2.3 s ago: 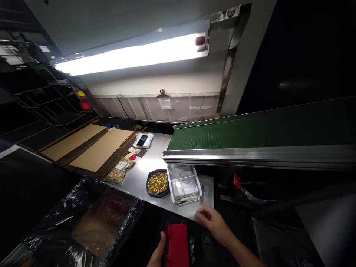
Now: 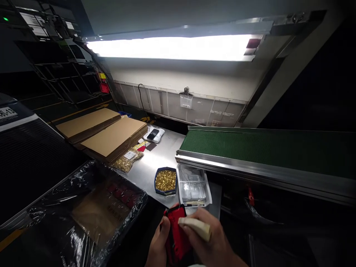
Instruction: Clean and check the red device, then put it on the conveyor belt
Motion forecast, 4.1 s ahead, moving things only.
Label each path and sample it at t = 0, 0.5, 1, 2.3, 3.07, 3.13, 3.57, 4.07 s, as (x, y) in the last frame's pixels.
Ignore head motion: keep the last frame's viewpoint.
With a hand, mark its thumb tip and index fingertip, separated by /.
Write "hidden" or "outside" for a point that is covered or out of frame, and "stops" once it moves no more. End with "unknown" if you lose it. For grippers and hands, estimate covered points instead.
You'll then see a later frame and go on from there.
red and black device housing: (177, 233) (182, 228) (181, 232) (177, 236) (175, 245) (173, 244) stops
beige wiping pad: (196, 226) (214, 216) (207, 220) hidden (209, 216) stops
small clear plastic bag: hidden hidden hidden (159, 198) (148, 204) (148, 206) (160, 206) hidden
left hand: (165, 217)/(175, 209) (164, 208)/(189, 213) (162, 212)/(187, 210) (190, 257)/(175, 209) (170, 258)/(168, 215) (165, 264)/(165, 214) (150, 221)/(165, 218) unknown
right hand: (184, 236)/(183, 235) (210, 214)/(211, 216) (206, 218)/(208, 217) (194, 228)/(184, 212) outside/(183, 211) outside/(182, 211) outside/(190, 206) outside/(193, 206)

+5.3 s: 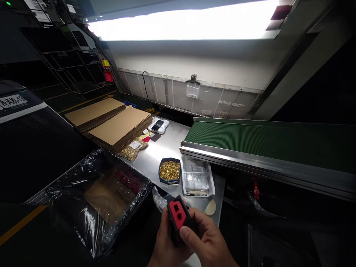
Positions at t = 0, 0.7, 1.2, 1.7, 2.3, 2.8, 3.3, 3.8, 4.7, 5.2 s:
red and black device housing: (180, 219) (179, 223) (182, 224) (182, 222) (182, 223) (179, 222) (179, 221) (183, 228) (188, 237) (184, 222)
small clear plastic bag: (159, 199) (163, 199) (163, 199) (164, 199) (162, 200) (160, 200) (160, 197) (140, 210) (161, 202) (151, 199)
right hand: (184, 228)/(181, 230) (191, 223)/(187, 228) (198, 225)/(200, 231) (193, 221)/(192, 225) (197, 223)/(198, 229) (195, 224)/(192, 218) (191, 233)/(192, 226) (192, 234)/(184, 221) (197, 227)/(192, 229) (200, 254)/(184, 210)

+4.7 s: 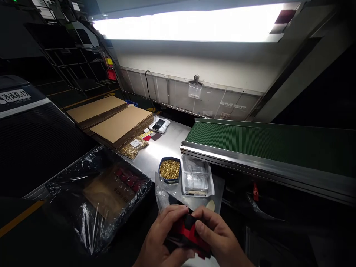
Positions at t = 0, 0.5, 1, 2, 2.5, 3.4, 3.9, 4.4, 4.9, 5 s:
red and black device housing: (188, 233) (184, 219) (193, 213) (198, 237) (193, 237) (192, 243) (194, 243) (192, 249) (191, 245) (191, 243)
small clear plastic bag: (162, 199) (153, 195) (164, 200) (185, 211) (174, 209) (176, 215) (179, 215) (184, 216) (188, 216) (189, 217)
left hand: (192, 251)/(188, 211) (181, 233)/(173, 205) unknown
right hand: (198, 223)/(192, 226) (200, 250)/(184, 207) (200, 223)/(201, 213) (208, 240)/(203, 228) (197, 227)/(197, 226) (192, 208)/(195, 227) (204, 204)/(194, 217) (194, 216)/(187, 223) (194, 218)/(186, 219) (198, 212)/(187, 214)

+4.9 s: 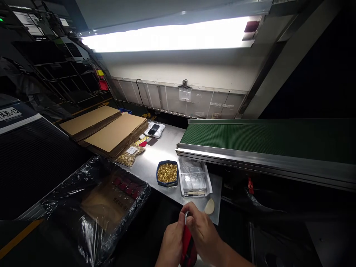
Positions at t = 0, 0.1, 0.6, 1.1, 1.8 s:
red and black device housing: (187, 242) (187, 240) (193, 238) (195, 244) (193, 246)
small clear plastic bag: (184, 215) (185, 215) (176, 215) (183, 213) (179, 214)
left hand: (185, 212)/(189, 237) (182, 209)/(187, 235) (184, 218)/(183, 227) (192, 232)/(197, 220) (186, 242)/(190, 212)
right hand: (188, 215)/(182, 218) (192, 209)/(183, 213) (210, 197)/(190, 205) (198, 204)/(190, 208) (193, 220)/(187, 207)

